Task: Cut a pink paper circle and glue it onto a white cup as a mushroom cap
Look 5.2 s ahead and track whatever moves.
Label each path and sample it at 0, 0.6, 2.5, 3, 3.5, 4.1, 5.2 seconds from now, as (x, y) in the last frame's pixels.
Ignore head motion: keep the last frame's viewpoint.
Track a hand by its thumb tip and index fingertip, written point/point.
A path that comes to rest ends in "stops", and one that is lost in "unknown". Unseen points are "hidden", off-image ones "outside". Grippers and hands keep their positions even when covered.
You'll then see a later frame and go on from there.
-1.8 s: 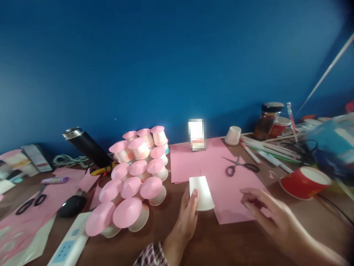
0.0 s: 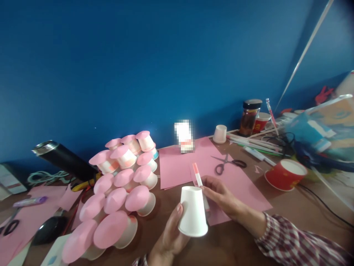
white paper cup: (192, 211) (202, 222) hidden hidden (213, 224) (189, 205) (184, 193)
white marker with orange-pink end: (200, 185) (203, 188) hidden hidden (199, 195) (170, 188) (212, 188)
orange-pink marker cap: (195, 168) (205, 174) hidden hidden (232, 152) (226, 145) (226, 145)
left hand: (180, 202)/(197, 200) (193, 216)/(210, 212) unknown

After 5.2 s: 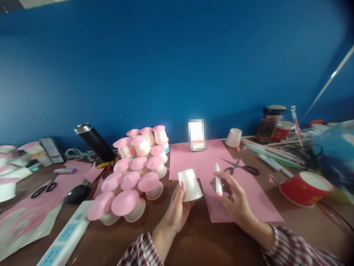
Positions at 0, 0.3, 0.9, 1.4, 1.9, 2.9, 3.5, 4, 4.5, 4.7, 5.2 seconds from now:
white paper cup: (190, 185) (188, 181) (190, 180) (183, 186) (190, 181) (194, 183) (195, 185) stops
white marker with orange-pink end: (218, 183) (230, 193) (232, 192) (230, 190) (231, 190) (228, 198) (227, 199) (226, 198) (227, 199) (227, 201) (228, 197)
right hand: (216, 186)/(214, 176) (222, 189)/(221, 186) (220, 190)/(219, 185) (219, 187)/(218, 183) (220, 187)/(218, 183) (217, 196)/(214, 194) (215, 196)/(213, 193) (215, 196)/(212, 193) (215, 197)/(214, 198) (216, 196)/(214, 200) (216, 194)/(214, 192)

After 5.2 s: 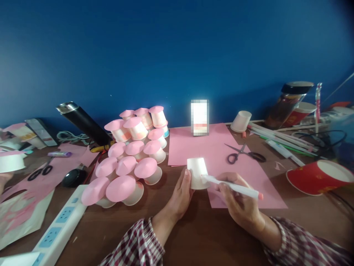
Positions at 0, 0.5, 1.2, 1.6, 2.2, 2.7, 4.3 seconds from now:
white marker with orange-pink end: (234, 187) (233, 186) (234, 186) (236, 185) (236, 184) (236, 185) (230, 178)
right hand: (221, 184)/(218, 181) (219, 185)/(217, 181) (222, 183)/(219, 180) (224, 181)/(221, 180) (225, 181)/(222, 180) (225, 181)/(221, 183) (221, 174)/(216, 168)

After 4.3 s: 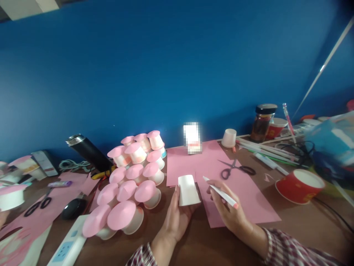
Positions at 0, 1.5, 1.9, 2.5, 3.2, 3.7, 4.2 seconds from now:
white paper cup: (189, 190) (190, 185) (190, 192) (191, 184) (191, 182) (192, 182) hidden
white marker with orange-pink end: (222, 194) (223, 187) hidden hidden (219, 191) (218, 187) (224, 191)
left hand: (179, 186)/(189, 183) (181, 182)/(185, 178) (176, 194)/(177, 187) (182, 182)/(187, 178) (181, 180)/(187, 174) (183, 180)/(191, 176) unknown
right hand: (214, 191)/(209, 185) (215, 186)/(213, 178) unknown

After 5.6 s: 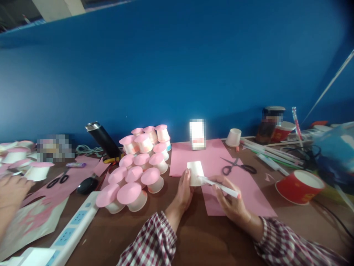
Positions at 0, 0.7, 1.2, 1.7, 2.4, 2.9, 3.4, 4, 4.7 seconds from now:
right hand: (214, 186)/(210, 182) (214, 184)/(211, 185) (219, 183)/(217, 186) (217, 185)/(216, 190) (216, 186)/(215, 191) (216, 184)/(216, 190) (216, 183)/(216, 190) (218, 182)/(218, 189) (219, 180)/(219, 187)

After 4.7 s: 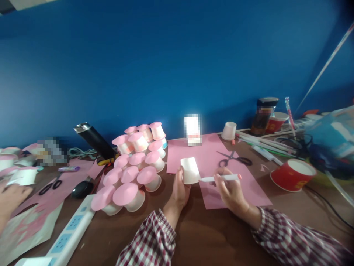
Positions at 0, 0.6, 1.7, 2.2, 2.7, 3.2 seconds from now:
white marker with orange-pink end: (220, 178) (222, 177) (217, 183) (218, 185) (217, 181) (218, 185)
right hand: (215, 174)/(216, 181) (218, 172)/(217, 179) (211, 181)/(206, 178) (211, 181)/(206, 180) (212, 179)/(208, 178) (211, 182)/(206, 181)

